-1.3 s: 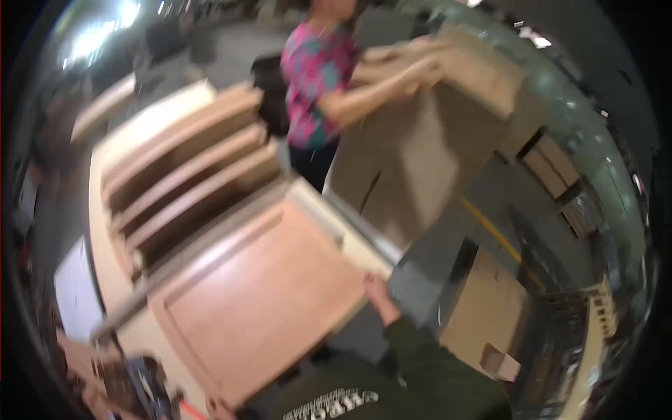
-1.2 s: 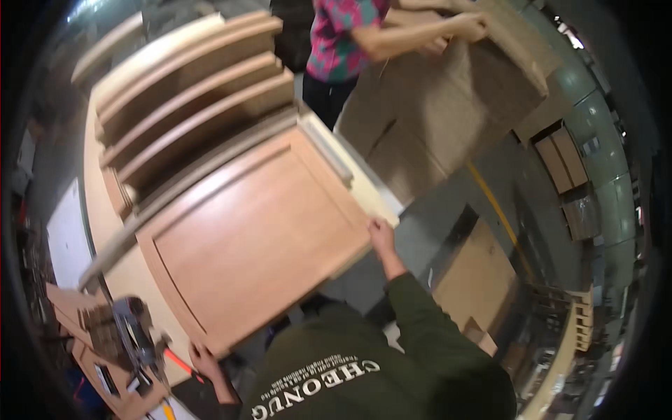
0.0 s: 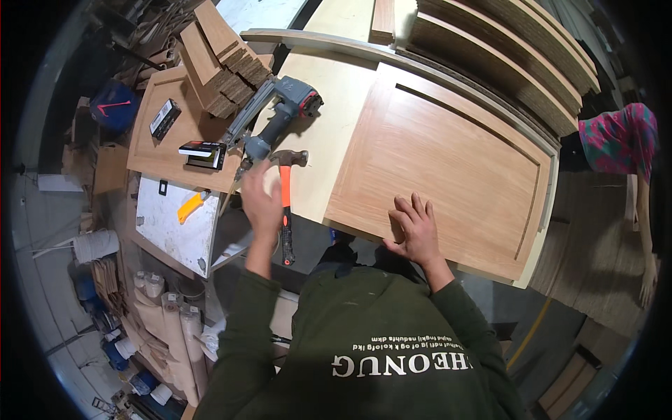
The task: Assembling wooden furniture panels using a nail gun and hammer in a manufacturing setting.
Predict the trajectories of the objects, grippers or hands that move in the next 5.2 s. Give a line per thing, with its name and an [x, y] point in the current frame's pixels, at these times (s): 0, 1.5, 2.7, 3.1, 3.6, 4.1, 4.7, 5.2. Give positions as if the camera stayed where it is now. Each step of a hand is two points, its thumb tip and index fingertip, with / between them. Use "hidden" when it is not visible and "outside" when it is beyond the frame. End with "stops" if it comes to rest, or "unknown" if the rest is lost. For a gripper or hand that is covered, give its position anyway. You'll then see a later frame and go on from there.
grey pneumatic nail gun: [275, 115] [272, 113] [321, 222] [297, 255] [311, 277] [325, 281] [297, 266] [300, 266]
left hand: [275, 179]/[265, 162] [279, 130]/[263, 107] [290, 232]/[286, 219] [277, 267]/[276, 251] [279, 281]/[278, 258] [283, 280]/[282, 262] [266, 276]/[266, 255] [269, 277]/[268, 256]
right hand: [387, 240]/[392, 213] [376, 243]/[383, 216] [383, 237]/[396, 213] [382, 237]/[394, 212] [375, 241]/[391, 211] [404, 290]/[418, 275] [414, 290]/[431, 273] [417, 285]/[443, 263]

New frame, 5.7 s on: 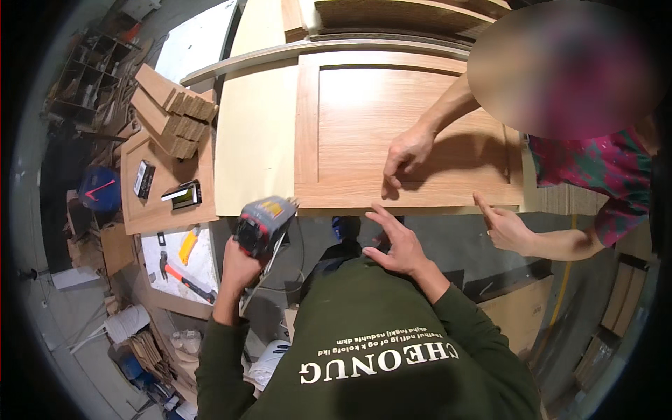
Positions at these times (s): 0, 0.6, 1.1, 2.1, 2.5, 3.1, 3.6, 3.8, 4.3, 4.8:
grey pneumatic nail gun: [264, 224] [275, 197] [276, 194] [338, 196] [322, 242] [317, 273] [328, 274] [336, 241] [346, 221] [361, 227]
left hand: [268, 252]/[264, 237] [273, 221]/[273, 208] [274, 217]/[273, 206] [337, 219]/[332, 206] [327, 262]/[323, 248] [317, 291]/[313, 283] [324, 292]/[320, 281] [338, 267]/[333, 254] [349, 242]/[340, 234] [355, 248]/[346, 240]
right hand: [367, 250]/[369, 216] [339, 229]/[332, 211] [343, 235]/[336, 212] [415, 211]/[419, 182] [421, 227]/[427, 204] [449, 262]/[454, 260] [432, 258]/[437, 249] [420, 223]/[426, 210] [420, 207]/[425, 195] [424, 212]/[428, 200]

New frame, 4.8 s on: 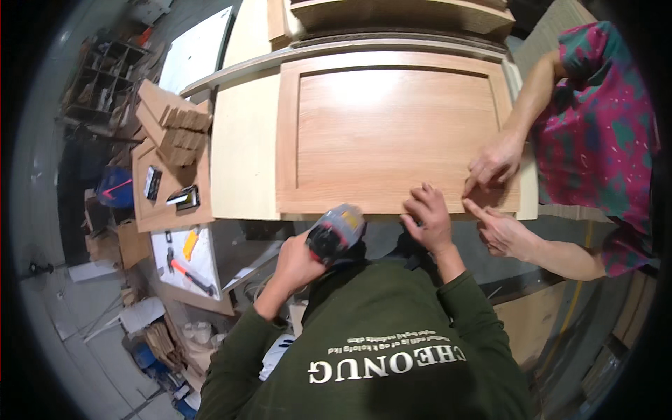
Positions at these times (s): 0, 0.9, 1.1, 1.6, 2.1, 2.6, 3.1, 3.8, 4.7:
framed wooden cabinet door: [397, 128] [411, 140] [411, 140] [411, 140] [411, 140] [416, 144] [399, 137] [392, 129] [402, 134]
grey pneumatic nail gun: [335, 233] [419, 193] [422, 192] [410, 209] [409, 221] [408, 220] [432, 275] [384, 310] [427, 283]
left hand: [328, 254]/[320, 246] [417, 217]/[414, 206] [418, 217]/[417, 206] [409, 232]/[408, 221] [406, 244]/[405, 231] [408, 240]/[405, 225] [420, 291]/[416, 267] [387, 331]/[372, 315] [424, 308]/[416, 293]
right hand: [405, 218]/[407, 205] [474, 254]/[478, 247] [475, 256]/[480, 249] [477, 255]/[481, 249] [481, 251]/[484, 246] [477, 217]/[499, 188] [484, 216]/[504, 186] [487, 208]/[505, 184] [479, 216]/[497, 191]

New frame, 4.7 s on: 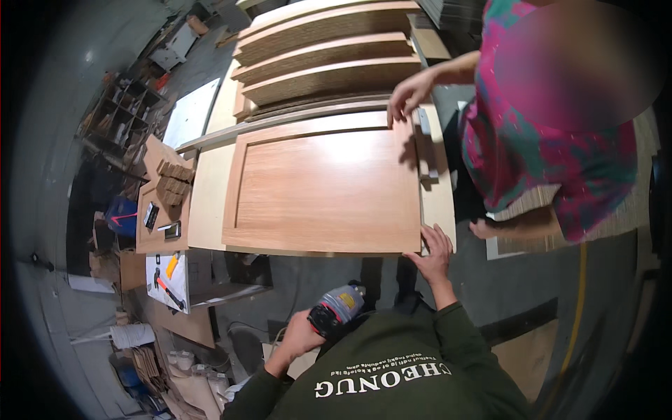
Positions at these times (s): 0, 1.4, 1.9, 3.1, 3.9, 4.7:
framed wooden cabinet door: [326, 184] hidden [332, 183] [314, 188] [332, 183] [313, 207]
grey pneumatic nail gun: [336, 310] [365, 234] [365, 233] [301, 308] [193, 207] [192, 210]
left hand: [330, 332]/[326, 318] [358, 256]/[356, 248] [357, 256]/[356, 246] [305, 326]/[295, 316] [218, 210]/[205, 199] [239, 242]/[226, 232]

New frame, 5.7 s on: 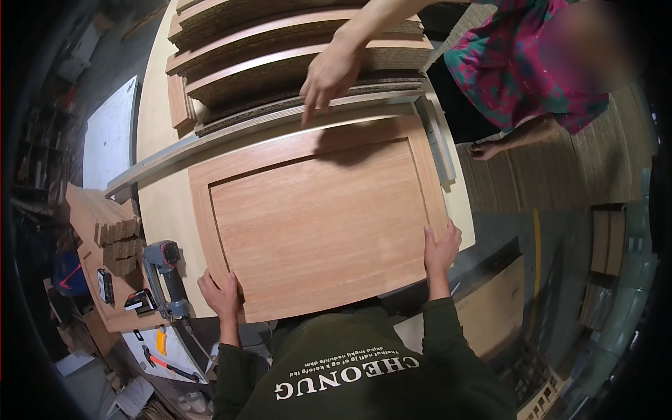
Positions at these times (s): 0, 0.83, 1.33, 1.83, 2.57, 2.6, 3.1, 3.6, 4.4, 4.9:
framed wooden cabinet door: [320, 220] [321, 220] [315, 228] [319, 239] [311, 236] [312, 237] [342, 238] [342, 238] [298, 239] [334, 206]
left hand: [230, 276]/[210, 269] [233, 276]/[212, 268] [228, 270]/[208, 264] [236, 281]/[205, 268] [271, 304]/[248, 282] [270, 305]/[248, 283] [237, 161]/[265, 154] [260, 243]/[280, 230] [243, 305]/[231, 300] [212, 321]/[210, 320]
right hand: [428, 230]/[450, 219] [429, 229]/[450, 220] [434, 241]/[453, 231] [435, 255]/[458, 244] [438, 250]/[461, 238] [438, 252]/[461, 239] [427, 250]/[427, 228] [418, 267]/[404, 251] [439, 225]/[459, 214] [451, 230]/[464, 229]

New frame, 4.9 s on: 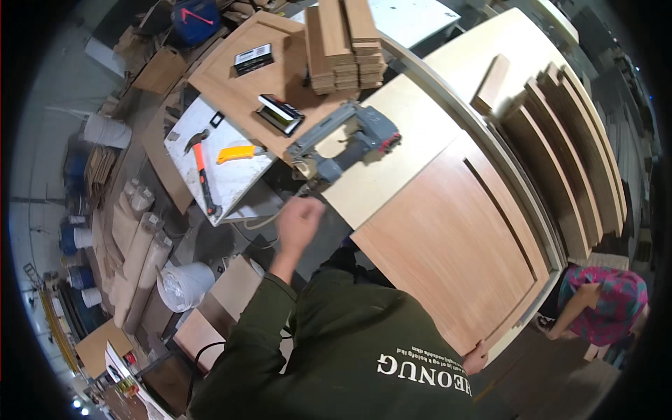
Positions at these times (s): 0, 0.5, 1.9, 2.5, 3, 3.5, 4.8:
framed wooden cabinet door: [457, 250] [458, 261] [461, 240] [456, 240] [494, 266] [635, 307] hidden
left hand: [312, 208]/[309, 205] [198, 171]/[192, 174] [364, 233]/[363, 217] [359, 231]/[354, 213] [342, 179]/[340, 162] unknown
right hand: [482, 339]/[482, 347] [473, 343]/[476, 351] [485, 336]/[482, 347] [478, 343]/[475, 351] [455, 340]/[450, 347] [531, 310]/[587, 314] unknown

